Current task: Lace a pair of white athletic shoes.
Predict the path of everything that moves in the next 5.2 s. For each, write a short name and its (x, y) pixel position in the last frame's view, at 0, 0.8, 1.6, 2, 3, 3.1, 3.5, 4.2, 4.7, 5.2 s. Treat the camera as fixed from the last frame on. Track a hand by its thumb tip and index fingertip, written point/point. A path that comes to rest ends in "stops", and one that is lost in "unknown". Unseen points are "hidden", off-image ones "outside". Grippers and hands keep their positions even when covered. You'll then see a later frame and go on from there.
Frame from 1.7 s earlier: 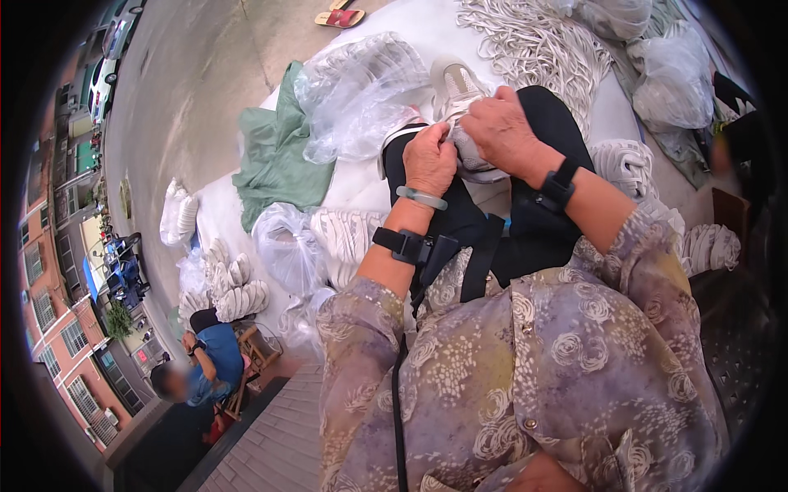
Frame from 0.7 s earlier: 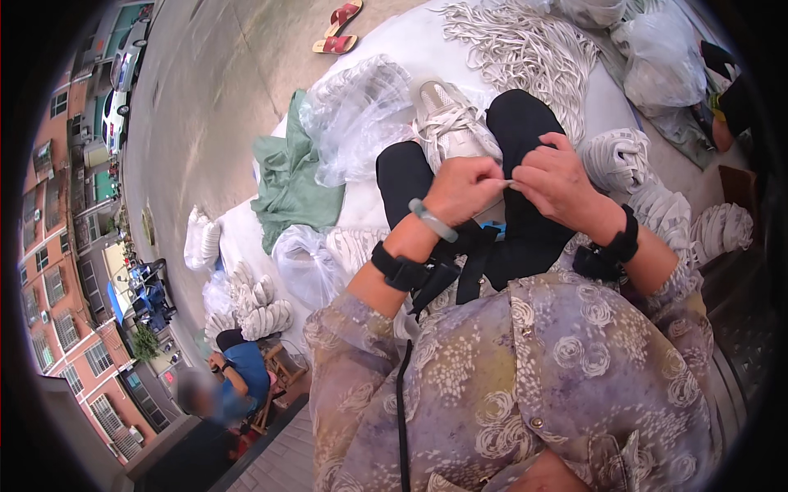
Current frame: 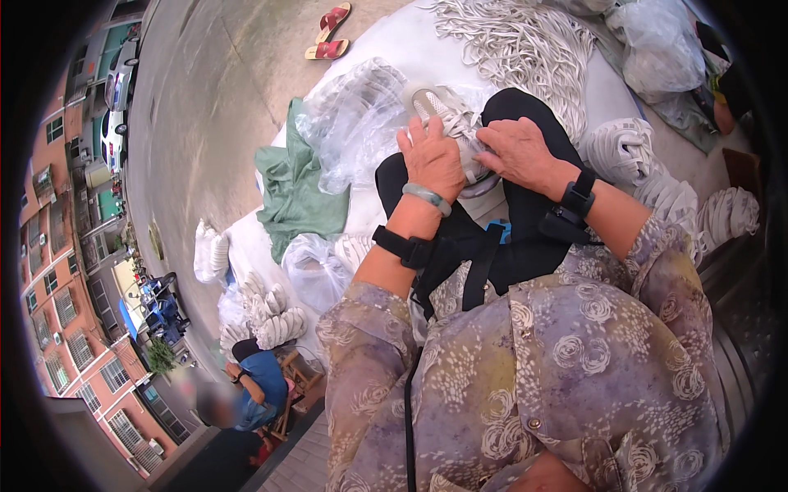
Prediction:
white flat shoelace: (459, 125) (454, 127) (453, 126) (482, 134) (470, 138) (466, 140) (472, 137) (448, 128) (453, 123) (457, 128)
left hand: (449, 156)/(448, 150) (448, 153)/(445, 147) (450, 144)/(448, 142) (432, 125)/(431, 106) (386, 145)/(387, 140) (399, 149)/(399, 146) (433, 162)/(424, 150) (441, 158)/(435, 144) (459, 138)/(454, 134) (449, 150)/(444, 143)
right hand: (485, 157)/(484, 141) (479, 153)/(473, 134) (470, 139)/(465, 136) (566, 131)/(562, 125) (636, 131)/(628, 124) (668, 130)/(664, 124) (614, 138)/(615, 121) (476, 153)/(472, 131) (477, 136)/(474, 129) (484, 138)/(474, 118)

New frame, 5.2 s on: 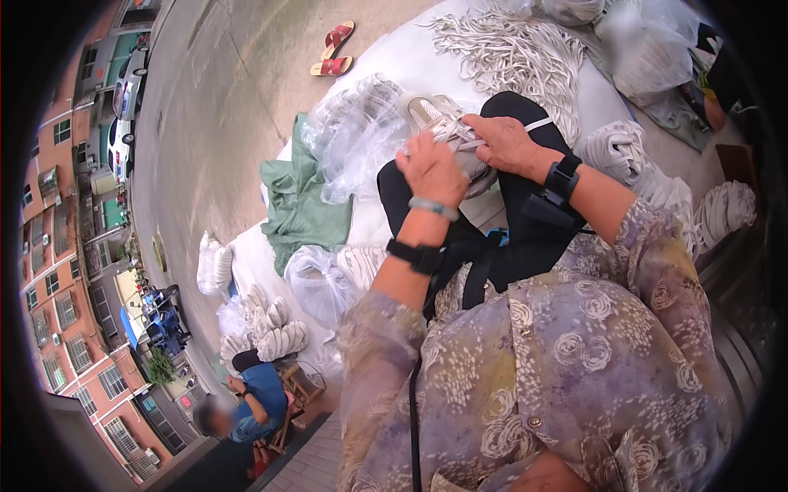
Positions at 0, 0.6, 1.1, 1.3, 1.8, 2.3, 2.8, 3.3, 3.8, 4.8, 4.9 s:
white flat shoelace: (456, 135) (433, 151) (448, 138) (447, 139) (450, 144) (456, 161) (477, 138) (482, 126) (449, 146) (448, 129) (449, 130)
left hand: (448, 156)/(443, 150) (350, 291)/(343, 290) (437, 165)/(428, 166) (441, 167)/(431, 171) (445, 174)/(435, 179) (447, 194)/(444, 204) (439, 188)/(444, 190) (431, 175)/(434, 177) (434, 173)/(432, 168) (452, 164)/(450, 147) (451, 163)/(451, 147)
right hand: (481, 145)/(471, 125) (485, 150)/(475, 123) (478, 136)/(466, 123) (475, 139)/(467, 131) (470, 133)/(472, 130) (459, 132)/(458, 128) (535, 59)/(504, 55) unknown

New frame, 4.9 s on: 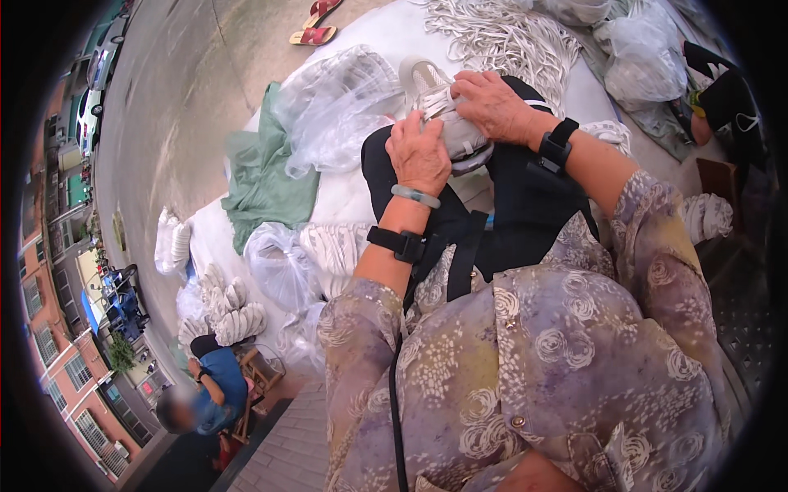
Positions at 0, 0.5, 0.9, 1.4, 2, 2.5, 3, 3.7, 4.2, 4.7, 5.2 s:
white flat shoelace: (440, 105) (441, 105) (440, 105) (436, 107) (438, 106) (441, 107) (441, 107) (457, 113) (464, 100) (465, 102) (438, 118)
left hand: (438, 139)/(439, 122) (434, 138)/(440, 126) (433, 140)/(440, 127) (433, 141)/(440, 128) (440, 133)/(439, 126) (441, 134)/(438, 125) (445, 128)/(440, 119) (350, 189)/(344, 189) (407, 148)/(404, 138) (427, 129)/(431, 119) (273, 230)/(270, 226)
right hand: (472, 118)/(470, 114) (470, 116)/(466, 113) (467, 117)/(465, 114) (464, 122)/(457, 117) (468, 122)/(457, 110) (461, 117)/(460, 116) (469, 126)/(463, 122) (512, 38)/(504, 29) (486, 38)/(478, 34) (495, 54)/(489, 47) (477, 114)/(467, 97)

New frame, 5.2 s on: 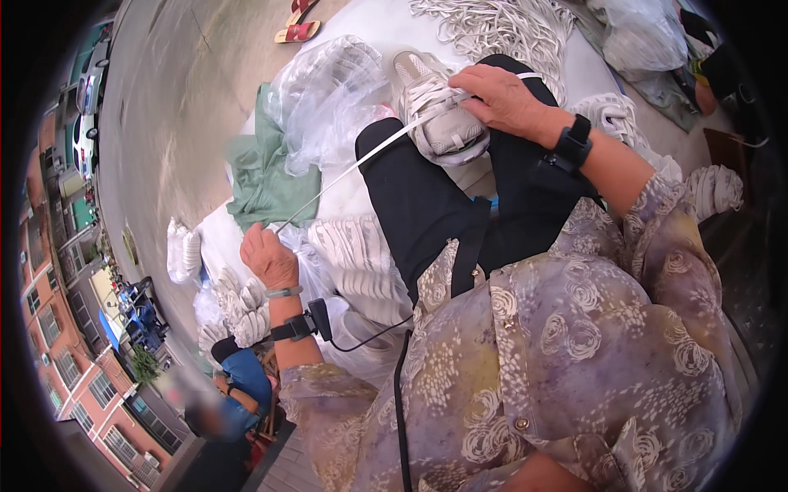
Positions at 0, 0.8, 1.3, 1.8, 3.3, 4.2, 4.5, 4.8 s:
left hand: (274, 240)/(271, 236) (284, 256)/(283, 253) (254, 277)/(260, 282) (416, 147)/(419, 158) (401, 138)/(399, 136) (401, 138)/(401, 143) (393, 126)/(397, 131) (398, 124)/(403, 128)
right hand: (465, 102)/(453, 85) (557, 90)/(550, 82) (689, 67)/(683, 49) (478, 125)/(476, 128) (461, 91)/(466, 84) (458, 98)/(454, 90) (454, 100)/(456, 85) (467, 107)/(471, 91)

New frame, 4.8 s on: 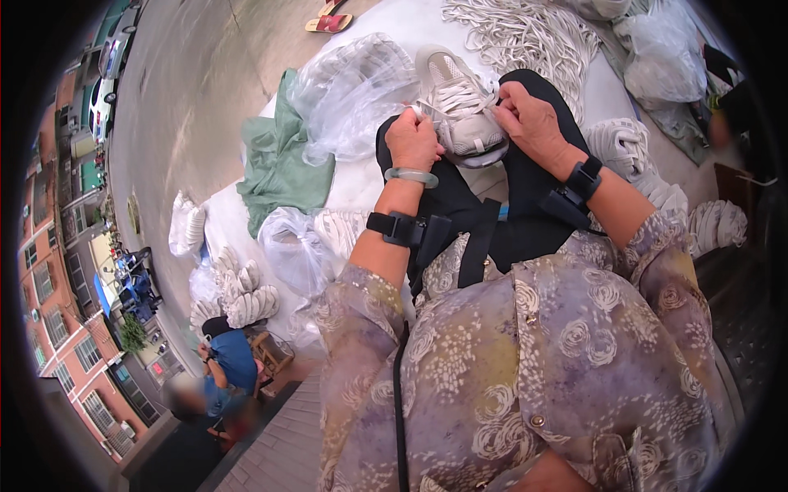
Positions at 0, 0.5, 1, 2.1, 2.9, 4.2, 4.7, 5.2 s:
white flat shoelace: (457, 102) (461, 101) (456, 100) (482, 110) (468, 107) (467, 111) (469, 95) (468, 93)
left hand: (428, 117)/(432, 122) (440, 114)/(435, 115) (460, 137)/(443, 124) (452, 135)/(449, 128) (436, 149)/(441, 133) (442, 120)/(437, 129) (473, 122)/(467, 118) (474, 120)/(473, 112)
right hand: (497, 109)/(503, 95) (504, 114)/(502, 104) (474, 129)/(472, 124) (659, 167)/(662, 170) (529, 145)/(520, 124) (535, 138)/(539, 139) (496, 122)/(502, 108) (487, 124)/(493, 112)

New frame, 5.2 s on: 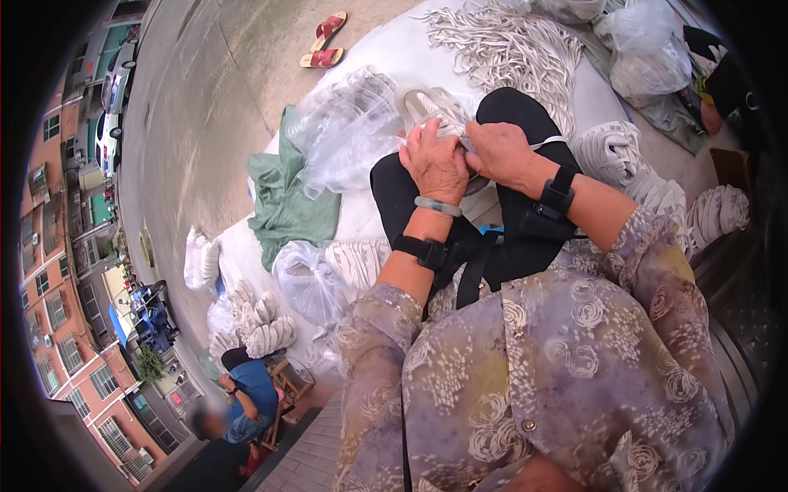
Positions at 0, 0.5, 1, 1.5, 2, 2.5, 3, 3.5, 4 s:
white flat shoelace: (451, 127) (450, 123) (451, 126) (453, 119) (438, 150) (438, 146) (444, 133) (449, 139) (448, 141)
left hand: (459, 152)/(457, 144) (463, 150)/(460, 141) (463, 150)/(460, 139) (463, 142)/(459, 142) (343, 240)/(342, 236) (376, 223)/(363, 216) (446, 179)/(431, 171) (443, 175)/(429, 172) (434, 175)/(424, 176)
right hand: (471, 154)/(476, 141) (470, 149)/(475, 142) (470, 146)/(472, 139) (469, 146)/(471, 145) (482, 146)/(486, 138) (471, 148)/(480, 136) (474, 126)/(471, 124) (464, 122)/(471, 128) (478, 138)/(482, 133)

